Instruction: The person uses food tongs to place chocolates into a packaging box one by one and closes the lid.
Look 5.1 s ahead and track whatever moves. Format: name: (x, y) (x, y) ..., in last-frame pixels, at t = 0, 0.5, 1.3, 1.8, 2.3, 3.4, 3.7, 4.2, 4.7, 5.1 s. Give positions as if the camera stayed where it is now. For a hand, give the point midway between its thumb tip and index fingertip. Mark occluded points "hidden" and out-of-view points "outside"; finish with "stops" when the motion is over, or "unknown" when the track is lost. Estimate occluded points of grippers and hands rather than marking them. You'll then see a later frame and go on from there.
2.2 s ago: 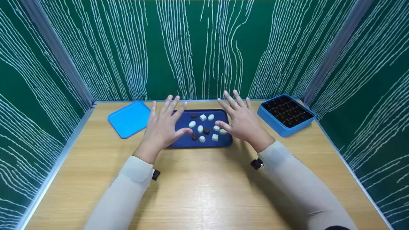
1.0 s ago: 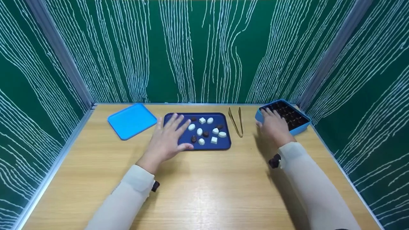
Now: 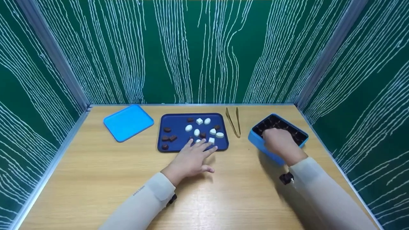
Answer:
blue chocolate box with dark compartments: (278, 137) (269, 152) (239, 172) (206, 170) (201, 162) (203, 158) stops
dark blue tray: (193, 132) (193, 132) (193, 132) (193, 132) (191, 127) (191, 123) stops
white square chocolate: (212, 141) (212, 141) (212, 141) (212, 141) (209, 136) (209, 131) stops
white heart-shaped chocolate: (213, 132) (213, 132) (213, 132) (213, 132) (211, 127) (211, 124) stops
white oval chocolate: (197, 132) (197, 132) (197, 132) (197, 132) (196, 128) (195, 124) stops
brown square chocolate: (173, 138) (173, 138) (173, 138) (173, 138) (172, 131) stops
brown round chocolate: (165, 147) (165, 147) (165, 147) (165, 147) (164, 139) (165, 136) stops
brown chocolate: (166, 138) (166, 138) (166, 138) (166, 138) (165, 131) stops
brown oval chocolate: (191, 140) (191, 140) (191, 140) (191, 140) (189, 134) (189, 130) stops
left hand: (224, 157) (222, 160) (217, 182) (196, 190) (189, 180) (197, 156) stops
right hand: (277, 142) (264, 158) (239, 190) (235, 188) (231, 181) (243, 120) (240, 127) (249, 122) (243, 121) (238, 124)

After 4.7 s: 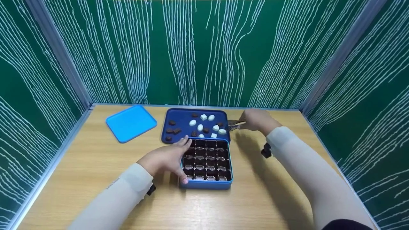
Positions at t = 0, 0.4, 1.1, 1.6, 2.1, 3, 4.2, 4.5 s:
brass food tongs: (237, 125) (232, 127) (232, 126) (229, 139) (223, 142) (226, 128) (222, 132) (216, 139)
white oval chocolate: (222, 132) (222, 132) (222, 129) (221, 144) (220, 147) stops
white square chocolate: (214, 135) (214, 135) (214, 135) (214, 135) (214, 135) (214, 135) (213, 135) (209, 145)
right hand: (248, 126) (243, 129) (244, 129) (245, 138) (238, 139) (239, 127) (235, 132) (231, 139)

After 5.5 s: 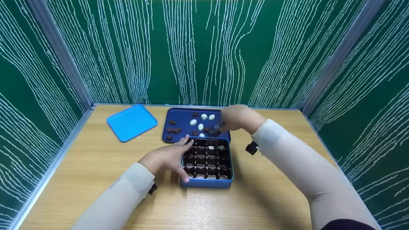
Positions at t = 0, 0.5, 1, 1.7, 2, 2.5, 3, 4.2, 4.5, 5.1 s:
brass food tongs: (219, 129) (224, 125) (223, 125) (223, 126) (223, 128) (223, 130) (224, 131) (203, 140) (201, 142) (205, 129)
white heart-shaped chocolate: (217, 127) (217, 127) (216, 126) (216, 129) (217, 131) (216, 132) (217, 133) (199, 144) (200, 145) (201, 147)
right hand: (232, 129) (236, 125) (235, 125) (236, 125) (236, 126) (234, 128) (233, 130) (218, 137) (214, 136) (220, 127)

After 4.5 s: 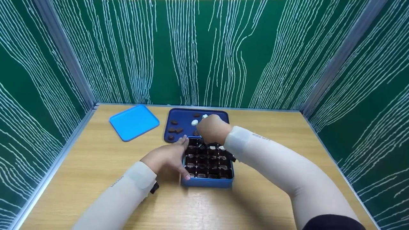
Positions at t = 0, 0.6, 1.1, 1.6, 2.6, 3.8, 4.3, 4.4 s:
brass food tongs: (203, 142) (207, 129) (208, 124) (207, 125) (211, 124) (193, 140) (193, 139) (193, 135)
white oval chocolate: (202, 127) (202, 127) (202, 127) (203, 127) (204, 127) (191, 146) stops
right hand: (215, 136) (221, 127) (221, 124) (220, 125) (225, 123) (206, 136) (206, 132) (206, 132)

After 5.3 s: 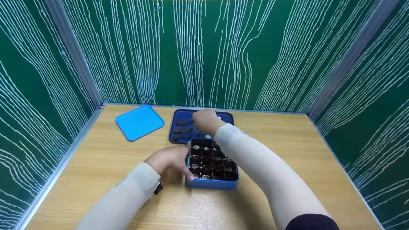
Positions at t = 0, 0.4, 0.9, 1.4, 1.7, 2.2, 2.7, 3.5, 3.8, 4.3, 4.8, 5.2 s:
brass food tongs: (189, 127) (193, 129) (201, 130) (213, 125) (232, 136) (235, 151) (231, 151) (208, 126) (189, 132) (184, 134) (210, 126) (220, 127)
brown square chocolate: (183, 131) (187, 131) (195, 131) (204, 127) (223, 139) (230, 156) (229, 157) stops
brown round chocolate: (176, 139) (176, 139) (176, 139) (176, 139) (176, 139) (176, 139) (176, 139) (176, 139) (176, 139) (176, 138) (206, 131) (215, 132)
brown oval chocolate: (204, 135) (204, 135) (204, 135) (204, 135) (204, 135) (204, 135) (204, 135) (204, 135) (206, 134) (209, 134) (212, 133) (219, 136)
right hand: (206, 126) (212, 127) (217, 125) (231, 124) (250, 134) (254, 143) (244, 142) (224, 129) (205, 132) (199, 132) (224, 123) (235, 124)

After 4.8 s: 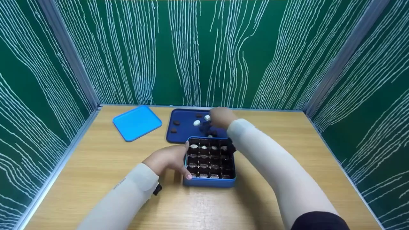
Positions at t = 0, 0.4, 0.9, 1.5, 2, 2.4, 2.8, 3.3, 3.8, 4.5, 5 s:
brass food tongs: (208, 125) (217, 125) (216, 126) (216, 127) (216, 125) (225, 135) (220, 146) (214, 148) (214, 132) (181, 126) (185, 128)
brown round chocolate: (204, 130) (212, 130) (213, 131) (213, 132) (211, 128) (217, 139) (214, 153) (214, 155) (214, 157) hidden hidden
right hand: (221, 121) (232, 122) (228, 123) (229, 124) (232, 122) (239, 134) (236, 143) (228, 145) (224, 135) (194, 126) (198, 126)

